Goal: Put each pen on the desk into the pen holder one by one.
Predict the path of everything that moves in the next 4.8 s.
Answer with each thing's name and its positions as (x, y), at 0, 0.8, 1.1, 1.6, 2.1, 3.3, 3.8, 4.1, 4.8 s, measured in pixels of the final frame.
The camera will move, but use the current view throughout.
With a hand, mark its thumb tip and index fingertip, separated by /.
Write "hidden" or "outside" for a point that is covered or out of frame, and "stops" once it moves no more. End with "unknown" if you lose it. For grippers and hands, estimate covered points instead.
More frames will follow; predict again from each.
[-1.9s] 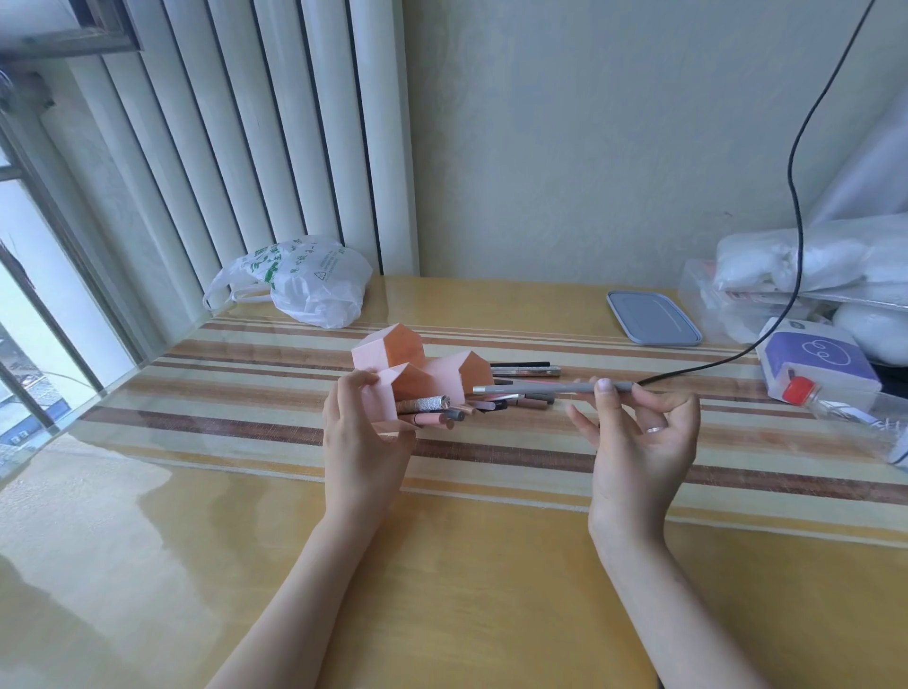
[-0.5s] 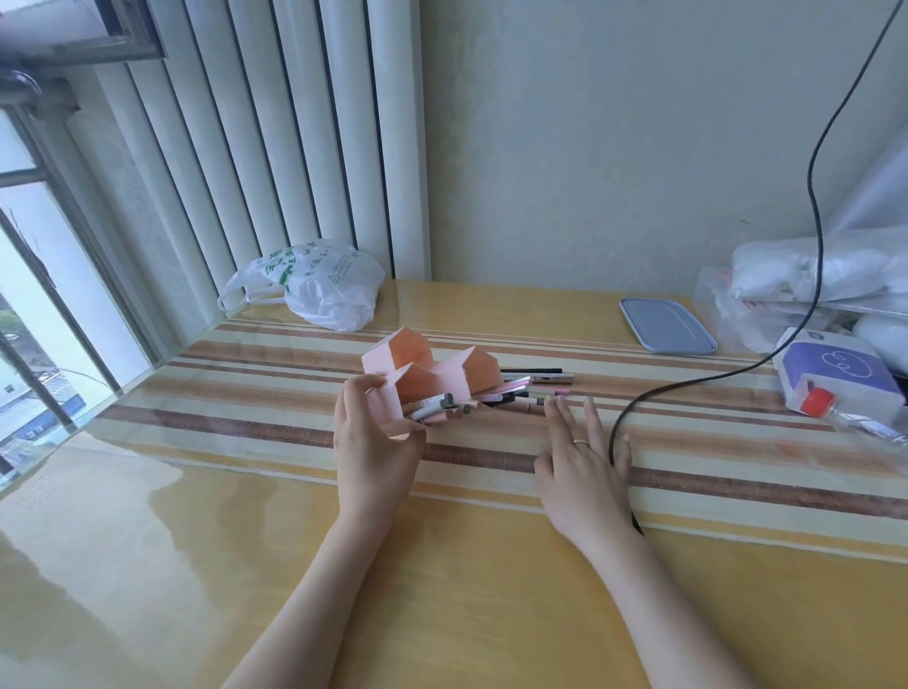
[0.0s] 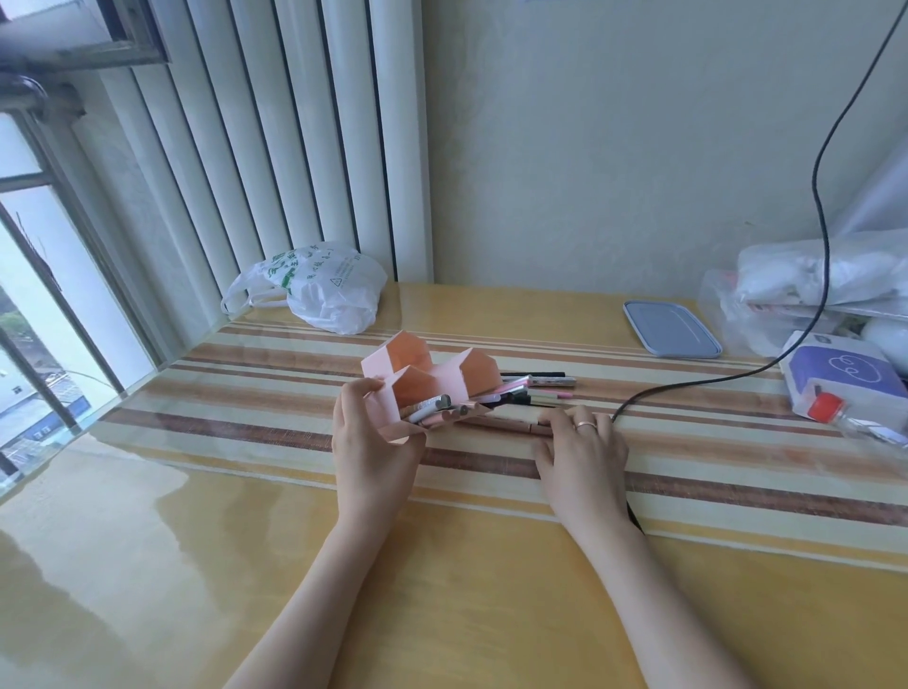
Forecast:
pink hexagonal pen holder: (423, 381) (416, 382) (414, 387) (433, 389) (434, 385) (416, 380) (441, 390) (449, 389) (430, 382)
dusty pink pen: (508, 423) (523, 435) (549, 441) (553, 416) hidden hidden hidden hidden hidden
white pen with gray cap: hidden (517, 413) (517, 413) hidden hidden (536, 408) (531, 393) (492, 413) (433, 408)
left hand: (416, 426)/(383, 383) (408, 425)/(374, 385) (405, 426)/(375, 385) (420, 434)/(398, 386) (421, 432)/(400, 384) (414, 424)/(380, 381) (429, 436)/(410, 388) (435, 444)/(416, 397) (422, 430)/(388, 396)
right hand: (540, 446)/(545, 428) (574, 418)/(571, 413) (577, 416)/(577, 419) (621, 384)/(633, 395) (503, 415)/(488, 401) (588, 379)/(590, 374) (593, 381)/(614, 384) (541, 400)/(555, 413) (561, 412)/(560, 370)

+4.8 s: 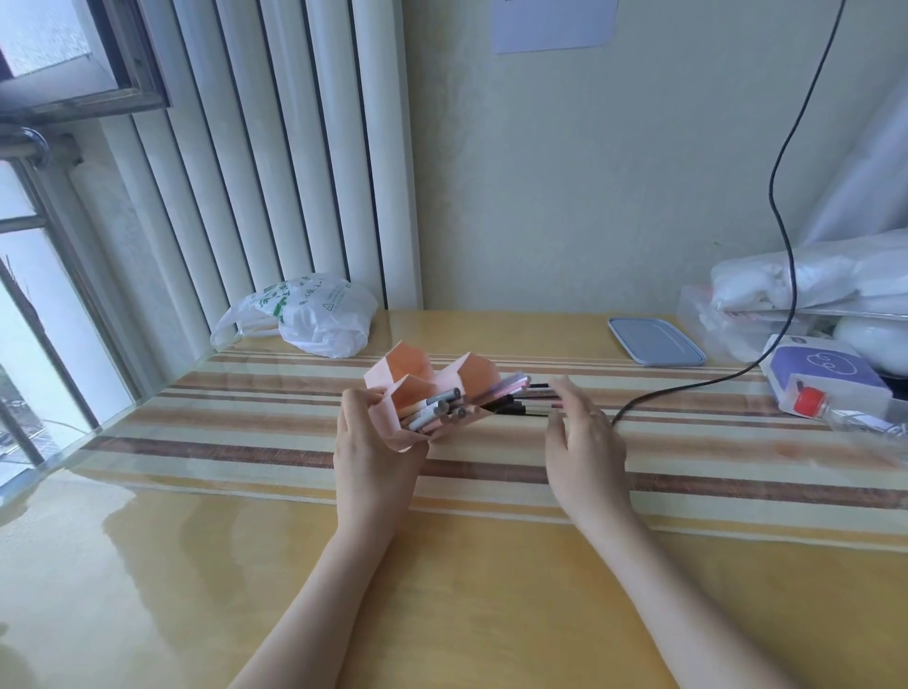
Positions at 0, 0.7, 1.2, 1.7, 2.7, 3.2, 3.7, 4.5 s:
black pen with gold band: (514, 411) (499, 429) (505, 417) (535, 372) (418, 426) (410, 427) stops
brown pen with gold band: hidden (508, 404) (508, 404) (508, 404) hidden hidden (514, 416) (546, 416)
left hand: (419, 437)/(385, 401) (410, 431)/(371, 413) (409, 429)/(366, 413) (415, 431)/(373, 401) (437, 439)/(391, 401) (417, 436)/(383, 400) stops
right hand: (556, 414)/(552, 373) (543, 431)/(547, 426) (550, 401)/(542, 399) (587, 340)/(621, 355) (465, 408)/(455, 409) (548, 426)/(550, 380) (541, 419)/(540, 386) (564, 389)/(565, 389)

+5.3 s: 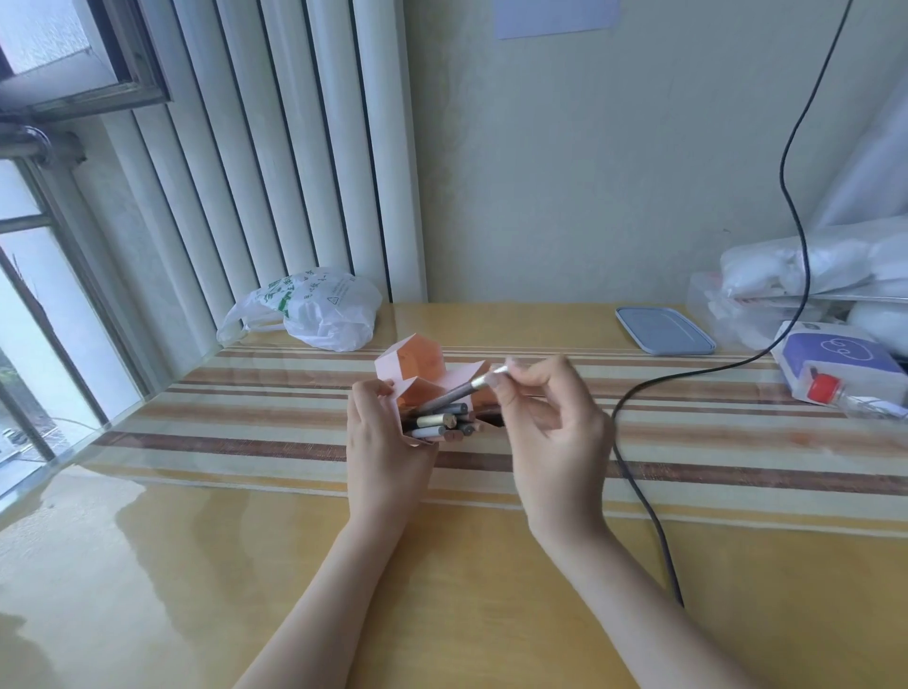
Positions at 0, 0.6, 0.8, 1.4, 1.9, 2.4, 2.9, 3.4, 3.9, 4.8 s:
pink hexagonal pen holder: (430, 379) (431, 380) (428, 380) (431, 380) (428, 378) (427, 380) (429, 381) (426, 380) (418, 382) (410, 379)
black pen with gold band: (426, 420) (416, 421) (407, 418) (412, 421) hidden hidden hidden hidden hidden hidden
thin pink and white pen: (533, 393) (533, 393) (533, 393) (529, 409) (530, 391) (577, 348) (485, 395) (484, 401) (470, 387) (461, 380)
plain black pen: (530, 376) (530, 376) (530, 376) (530, 376) (530, 376) (530, 376) (530, 376) (530, 376) (530, 376) (495, 429)
left hand: (428, 433)/(394, 393) (427, 429)/(389, 391) (419, 427)/(387, 386) (422, 428)/(387, 385) (416, 426)/(384, 389) (420, 425)/(388, 390) (427, 424)/(391, 392) (418, 426)/(388, 392) (413, 426)/(378, 398) (404, 425)/(372, 395)
right hand: (496, 372)/(512, 390) (554, 367)/(544, 363) (560, 421)/(567, 383) (554, 406)/(552, 406) (545, 377)/(559, 364) (639, 305)/(676, 297) (488, 372)/(498, 381) (546, 342)/(516, 352) (551, 412)/(556, 368) (498, 430)/(511, 423)

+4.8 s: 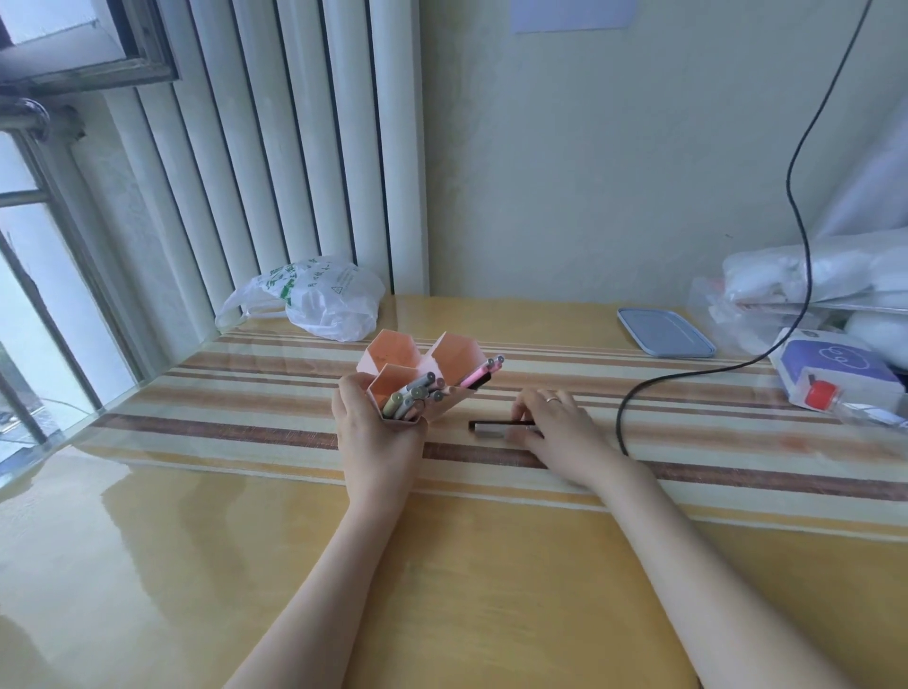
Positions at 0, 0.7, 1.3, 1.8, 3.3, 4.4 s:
thin pink and white pen: (477, 374) (488, 382) (488, 383) (490, 398) (475, 371) (473, 373)
silver pen: hidden (520, 434) (548, 426) (494, 380) (420, 383) (430, 377)
left hand: (412, 417)/(382, 386) (412, 421)/(388, 384) (417, 421)/(388, 384) (427, 426)/(404, 381) (413, 419)/(382, 390) (415, 419)/(386, 392)
right hand: (504, 424)/(516, 419) (518, 430)/(518, 430) (543, 420)/(544, 408) (513, 409)/(497, 363) (529, 417)/(522, 416) (519, 419)/(535, 366)

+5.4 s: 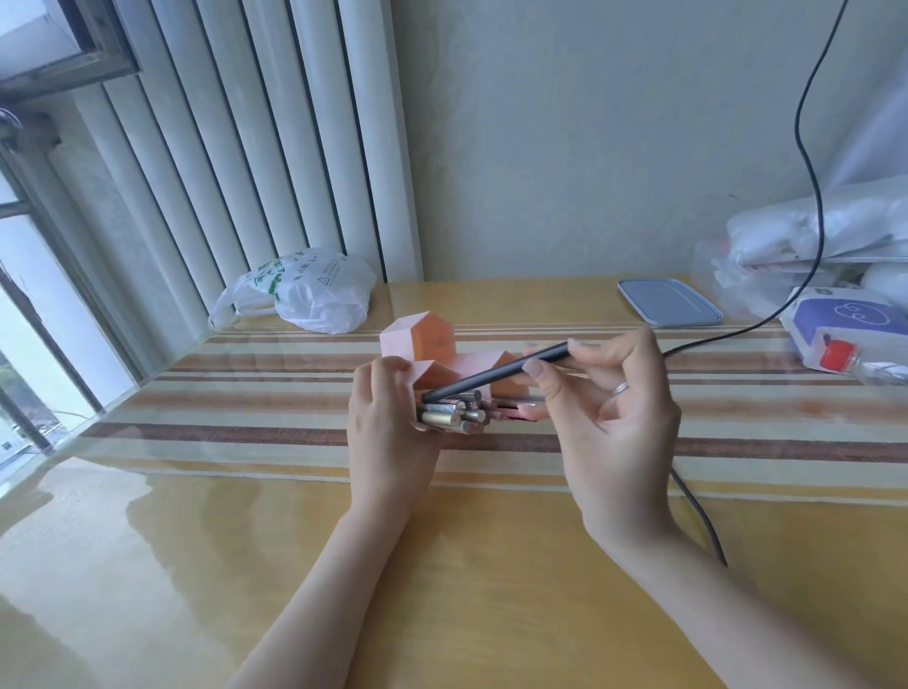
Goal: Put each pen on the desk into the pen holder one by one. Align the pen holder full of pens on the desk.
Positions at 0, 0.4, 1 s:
pink hexagonal pen holder: (440, 367) (440, 363) (500, 388)
thin pink and white pen: (519, 412) (506, 368) (483, 294)
plain black pen: (497, 372) (440, 389) (429, 320)
left hand: (447, 417)/(412, 370) (455, 409)/(414, 372) (508, 407)/(466, 379)
right hand: (535, 362)/(580, 371) (494, 389)/(474, 367) (576, 348)/(551, 328)

